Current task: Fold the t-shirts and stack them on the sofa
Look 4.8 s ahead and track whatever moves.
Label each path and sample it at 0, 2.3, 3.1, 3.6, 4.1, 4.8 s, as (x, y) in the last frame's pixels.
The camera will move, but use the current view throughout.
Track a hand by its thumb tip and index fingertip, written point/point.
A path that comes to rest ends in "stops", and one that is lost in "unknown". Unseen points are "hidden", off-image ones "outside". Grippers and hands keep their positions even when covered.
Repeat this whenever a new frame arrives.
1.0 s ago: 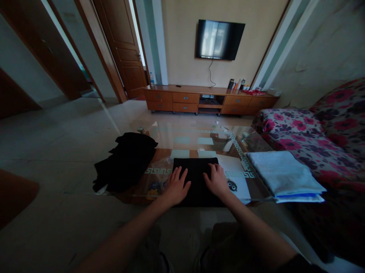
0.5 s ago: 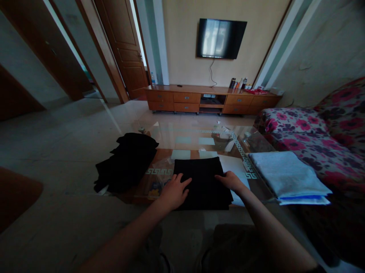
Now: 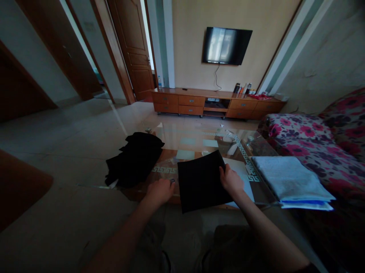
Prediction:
folded plain black t-shirt: (202, 181) hidden (286, 172) stops
black "Remain free" t-shirt with white trim: (134, 161) (134, 161) (135, 161) (187, 155) (202, 168) (206, 167)
left hand: (175, 183)/(169, 189) (173, 168)/(169, 169) (143, 149)/(144, 148) unknown

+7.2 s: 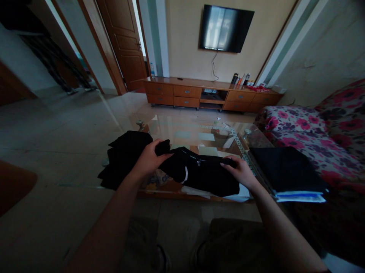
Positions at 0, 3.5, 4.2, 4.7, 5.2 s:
black "Remain free" t-shirt with white trim: (200, 171) (220, 169) (203, 154) (198, 165) (198, 166)

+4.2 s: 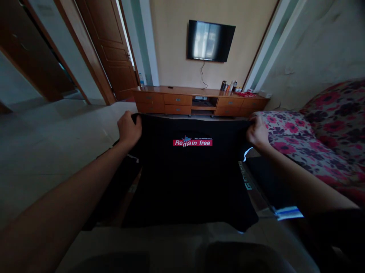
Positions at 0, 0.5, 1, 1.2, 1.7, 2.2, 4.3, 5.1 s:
black "Remain free" t-shirt with white trim: (192, 173) (190, 182) (190, 184) (190, 184) (189, 183) (189, 182) (193, 195) (195, 194)
left hand: (139, 117)/(137, 116) (157, 134)/(155, 132) (155, 145)/(154, 144) (155, 142)/(152, 141) (174, 148)/(175, 143) (172, 146)/(172, 146) (142, 169)/(140, 170) (159, 182)/(159, 167)
right hand: (252, 127)/(249, 119) (228, 137)/(227, 135) (228, 143)/(229, 145) (228, 143)/(228, 144) (204, 147)/(205, 141) (206, 145)/(207, 145) unknown

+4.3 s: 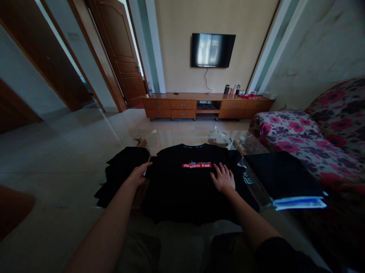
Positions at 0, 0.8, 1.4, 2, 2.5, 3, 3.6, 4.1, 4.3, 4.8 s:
left hand: (154, 163)/(152, 164) (168, 175)/(167, 163) (157, 177)/(155, 179) (174, 170)/(170, 161) stops

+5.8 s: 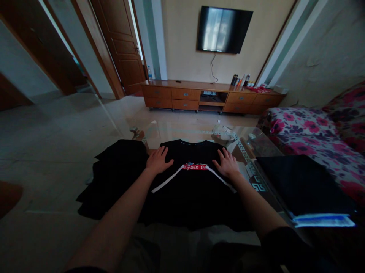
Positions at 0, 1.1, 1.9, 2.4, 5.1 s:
black "Remain free" t-shirt with white trim: (195, 188) (197, 188) (195, 182) (195, 181) (199, 238)
left hand: (173, 160)/(168, 149) (172, 170)/(174, 162) (172, 165)/(170, 154) (169, 161)/(164, 150) outside
right hand: (214, 161)/(218, 151) (225, 170)/(225, 161) (218, 161)/(223, 153) (223, 159)/(227, 148) outside

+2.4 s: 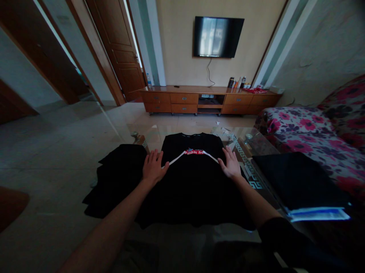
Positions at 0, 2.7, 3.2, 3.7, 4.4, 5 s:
black "Remain free" t-shirt with white trim: (194, 181) (195, 231) (195, 225) (194, 199) (193, 189) (193, 187)
left hand: (168, 164)/(163, 153) outside outside/(93, 266) unknown
right hand: (220, 160)/(223, 149) outside/(326, 267) outside/(324, 256) outside/(332, 252) (246, 180)/(246, 179) (229, 193)/(228, 181)

